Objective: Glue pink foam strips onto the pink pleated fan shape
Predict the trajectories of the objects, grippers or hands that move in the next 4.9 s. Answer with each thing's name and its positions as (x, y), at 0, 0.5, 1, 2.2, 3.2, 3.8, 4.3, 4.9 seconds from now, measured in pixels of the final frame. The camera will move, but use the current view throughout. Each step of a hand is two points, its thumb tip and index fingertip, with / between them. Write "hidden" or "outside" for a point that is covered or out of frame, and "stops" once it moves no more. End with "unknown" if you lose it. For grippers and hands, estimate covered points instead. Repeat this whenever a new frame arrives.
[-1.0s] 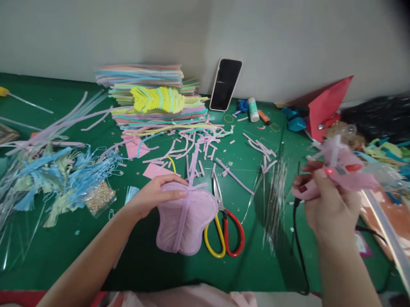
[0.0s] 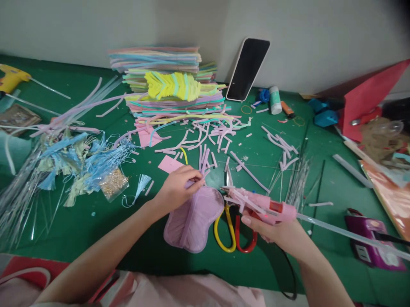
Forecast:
pink hot glue gun: (266, 208) (253, 202) (244, 192) (238, 188) (243, 190) (246, 192) (278, 179) (267, 188)
left hand: (204, 179)/(202, 182) (203, 184)/(201, 189) (200, 183)/(200, 187) (200, 183)/(199, 186) (200, 183)/(199, 186) (201, 183)/(199, 186) (201, 186)/(202, 188) (200, 207)/(192, 189)
right hand: (240, 214)/(235, 199) (235, 211)/(225, 197) (231, 205)/(221, 193) (231, 202)/(216, 193) (238, 207)/(224, 199) (240, 208)/(224, 197) (269, 183)/(270, 176) (236, 185)/(239, 175)

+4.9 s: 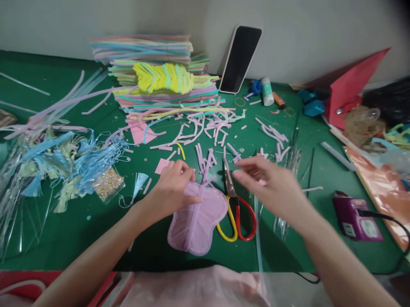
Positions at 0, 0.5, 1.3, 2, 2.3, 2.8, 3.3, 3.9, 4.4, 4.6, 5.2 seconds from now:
pink pleated fan with handle: (196, 217) (199, 229) (203, 228) (202, 228) (202, 228) (206, 230) (206, 226) (205, 229) stops
left hand: (201, 202)/(192, 184) (203, 209)/(200, 200) (207, 205)/(207, 205) (211, 201)/(206, 206) (212, 203)/(207, 208) (212, 217)/(211, 211) (194, 178)/(192, 194) (214, 212)/(210, 208) (211, 207)/(209, 210) (213, 210)/(207, 212) (213, 213)/(210, 213)
right hand: (236, 177)/(238, 167) (224, 208)/(221, 210) (228, 206)/(228, 209) (229, 207)/(228, 210) (229, 208)/(228, 210) (219, 211)/(218, 211) (221, 211)/(219, 211) (222, 210)/(223, 211) (222, 210)/(223, 211) (221, 210)/(223, 211) (222, 210)/(226, 210)

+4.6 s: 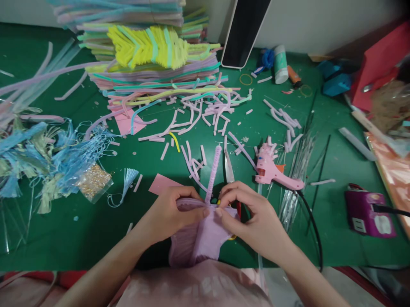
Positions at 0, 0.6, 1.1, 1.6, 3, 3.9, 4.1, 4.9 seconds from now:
left hand: (210, 212)/(203, 212) (209, 214)/(207, 213) (212, 212)/(207, 214) (212, 208)/(202, 213) (188, 186)/(176, 191) (207, 220)/(199, 221) (208, 221)/(196, 222) (205, 215)/(206, 217)
right hand: (219, 211)/(221, 213) (220, 211)/(225, 212) (222, 211)/(228, 214) (222, 210)/(227, 210) (218, 212)/(217, 210) (212, 213)/(218, 213) (211, 216)/(218, 215) (218, 217)/(217, 212)

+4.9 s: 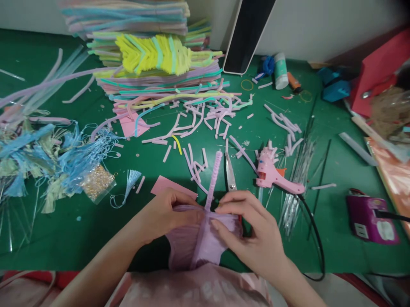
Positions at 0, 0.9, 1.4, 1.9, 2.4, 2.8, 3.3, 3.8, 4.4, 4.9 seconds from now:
left hand: (206, 217)/(207, 219) (208, 209)/(210, 208) (186, 180)/(180, 200) (206, 214)/(196, 201) (205, 219)/(196, 203) (206, 217)/(195, 203) (210, 216)/(204, 210) (209, 216)/(203, 210) (208, 214)/(203, 209) (206, 212)/(201, 208)
right hand: (219, 220)/(218, 214) (220, 219)/(216, 209) (215, 207)/(214, 198) (209, 211)/(211, 213) (208, 213)/(209, 213) (209, 215)/(209, 213) (212, 219)/(209, 214) (218, 217)/(218, 215) (212, 217)/(211, 214) (215, 211)/(213, 212)

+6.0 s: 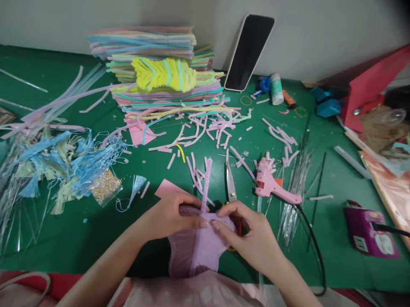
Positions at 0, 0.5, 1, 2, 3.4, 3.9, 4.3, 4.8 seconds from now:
left hand: (209, 224)/(207, 216) (193, 201)/(196, 203) (173, 175)/(163, 197) (197, 218)/(193, 206) (197, 210)/(201, 214) (173, 178)/(163, 189) (196, 205)/(196, 208) (164, 180)/(156, 197)
right hand: (217, 221)/(220, 219) (218, 220)/(220, 219) (217, 220)/(220, 219) (213, 221)/(209, 215) (214, 218)/(211, 215) (216, 218)/(213, 214) (214, 217)/(211, 214) (218, 219)/(216, 214)

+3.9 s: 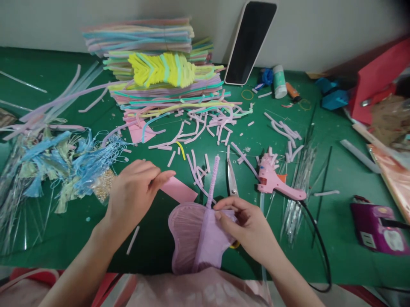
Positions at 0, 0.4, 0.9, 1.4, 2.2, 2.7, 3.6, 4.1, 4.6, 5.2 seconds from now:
pink pleated fan with handle: (202, 236) (200, 235) (202, 236) (201, 230) (203, 231) (201, 226) (207, 224) (207, 223) (215, 212) (218, 162)
left hand: (172, 176)/(163, 187) (197, 202)/(197, 205) (164, 178)/(156, 195) (212, 211)/(209, 188) (212, 207)/(204, 187) (211, 202)/(200, 183) (219, 199)/(206, 178) (216, 197)/(203, 179) (219, 191)/(204, 171) (219, 160)/(218, 151)
right hand: (217, 215)/(215, 211) (215, 214)/(213, 211) (219, 216)/(217, 211) (220, 212)/(218, 206) (237, 196)/(231, 203) (222, 206)/(216, 202) (228, 200)/(230, 202) (234, 199)/(236, 198) (243, 192)/(251, 191) (255, 159)/(247, 157)

